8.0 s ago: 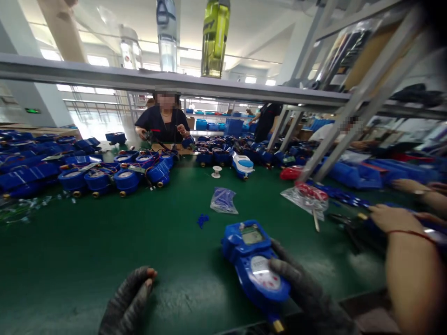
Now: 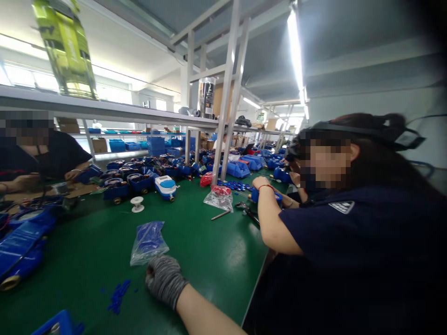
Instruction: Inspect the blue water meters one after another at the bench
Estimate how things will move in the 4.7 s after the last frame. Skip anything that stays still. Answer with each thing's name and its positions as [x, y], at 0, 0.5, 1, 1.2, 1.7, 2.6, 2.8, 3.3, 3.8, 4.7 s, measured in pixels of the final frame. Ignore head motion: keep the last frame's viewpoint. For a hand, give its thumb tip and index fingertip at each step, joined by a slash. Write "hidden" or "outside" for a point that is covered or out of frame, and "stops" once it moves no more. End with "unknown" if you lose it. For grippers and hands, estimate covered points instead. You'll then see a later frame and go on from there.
right hand: [148, 275]/[149, 274] [149, 272]/[149, 268] [147, 272]/[146, 271] [144, 272]/[143, 275] outside outside outside outside unknown

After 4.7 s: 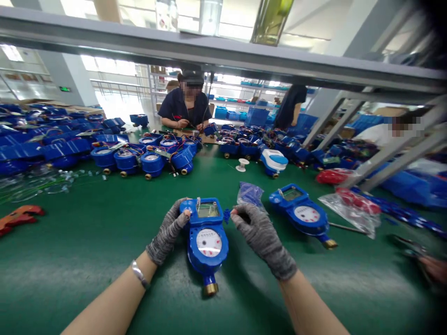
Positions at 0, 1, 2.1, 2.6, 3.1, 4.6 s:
blue water meter with white dial: [207, 233] [203, 225] [203, 230] [201, 225] [198, 224] [200, 218]
left hand: [189, 210]/[191, 200] [189, 209]/[189, 200] [208, 255]/[179, 218] [194, 220]/[188, 204] [187, 219]/[186, 204] [186, 233]/[191, 213]
right hand: [231, 214]/[230, 215] [190, 245]/[189, 239] [238, 212]/[237, 212] [240, 216]/[239, 218] [225, 224]/[226, 224] [240, 210]/[237, 208]

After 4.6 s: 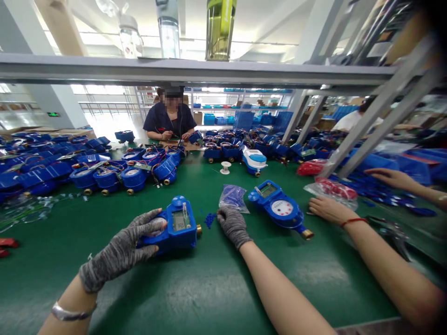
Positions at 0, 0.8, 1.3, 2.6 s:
left hand: [155, 246]/[162, 225] [161, 205]/[162, 200] stops
right hand: [221, 215]/[219, 214] [219, 215]/[218, 214] [222, 216]/[220, 214] [201, 231]/[199, 233]

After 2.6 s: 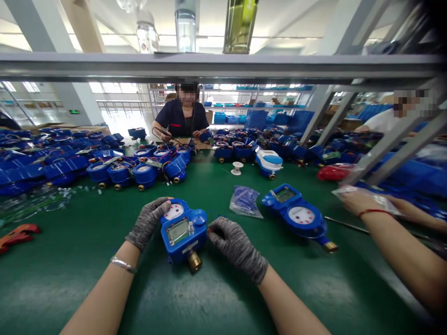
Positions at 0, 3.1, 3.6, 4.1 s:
blue water meter with white dial: [180, 228] outside [23, 222] [50, 211]
blue water meter with white dial: [295, 211] [295, 211] [296, 211] [285, 270]
left hand: [171, 204]/[172, 200] outside/[9, 223] unknown

